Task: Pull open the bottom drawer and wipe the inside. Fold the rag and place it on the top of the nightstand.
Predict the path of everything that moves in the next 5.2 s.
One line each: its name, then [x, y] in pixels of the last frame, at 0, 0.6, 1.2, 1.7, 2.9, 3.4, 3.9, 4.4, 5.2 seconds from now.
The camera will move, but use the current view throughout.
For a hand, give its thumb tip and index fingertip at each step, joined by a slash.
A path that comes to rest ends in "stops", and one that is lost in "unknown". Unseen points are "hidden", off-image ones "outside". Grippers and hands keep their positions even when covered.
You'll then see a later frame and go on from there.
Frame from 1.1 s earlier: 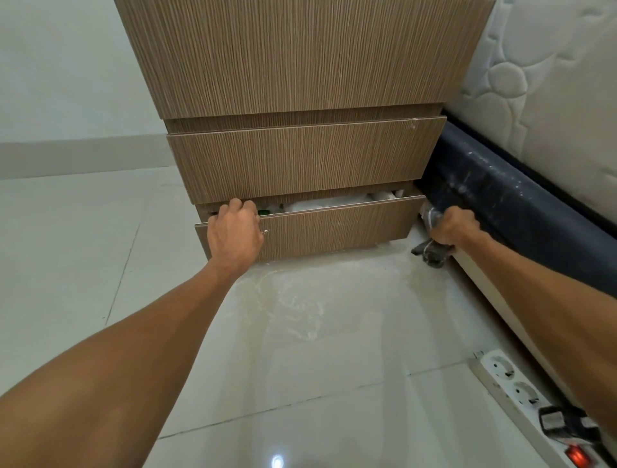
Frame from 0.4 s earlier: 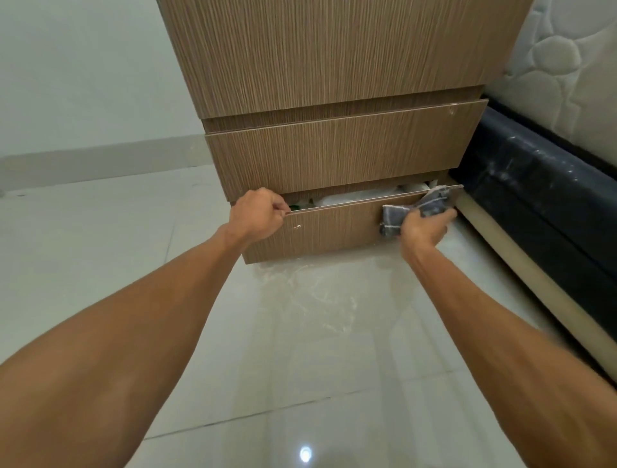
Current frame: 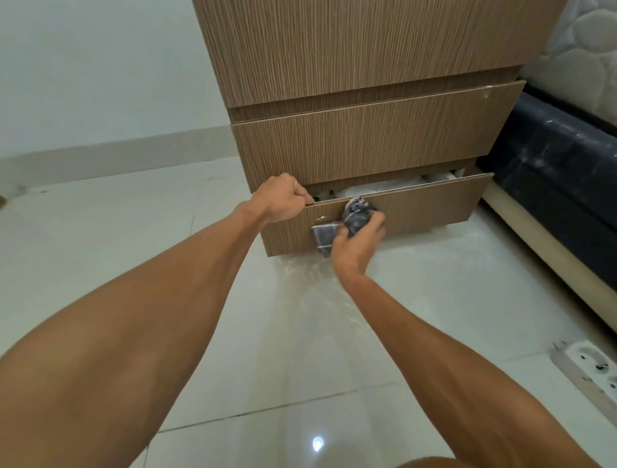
gray checked rag: [342, 225] [250, 293] [316, 249] [425, 225] [451, 237] [389, 228] [300, 252] [261, 275] outside
wood-grain drawer: [378, 214] [373, 217] [375, 212] [374, 213] [367, 205] [372, 205] stops
left hand: [295, 203]/[314, 205] [297, 205]/[315, 204] [332, 199]/[338, 194] [329, 197]/[337, 195] [306, 234]/[329, 201] [296, 232]/[325, 205] [270, 240]/[294, 221] [230, 275]/[247, 273] outside
right hand: [346, 228]/[364, 215] [249, 285]/[262, 261] [324, 244]/[314, 237] [439, 224]/[429, 216] [462, 237]/[459, 229] [393, 231]/[393, 222] [294, 250]/[295, 240] [261, 278]/[255, 264] outside

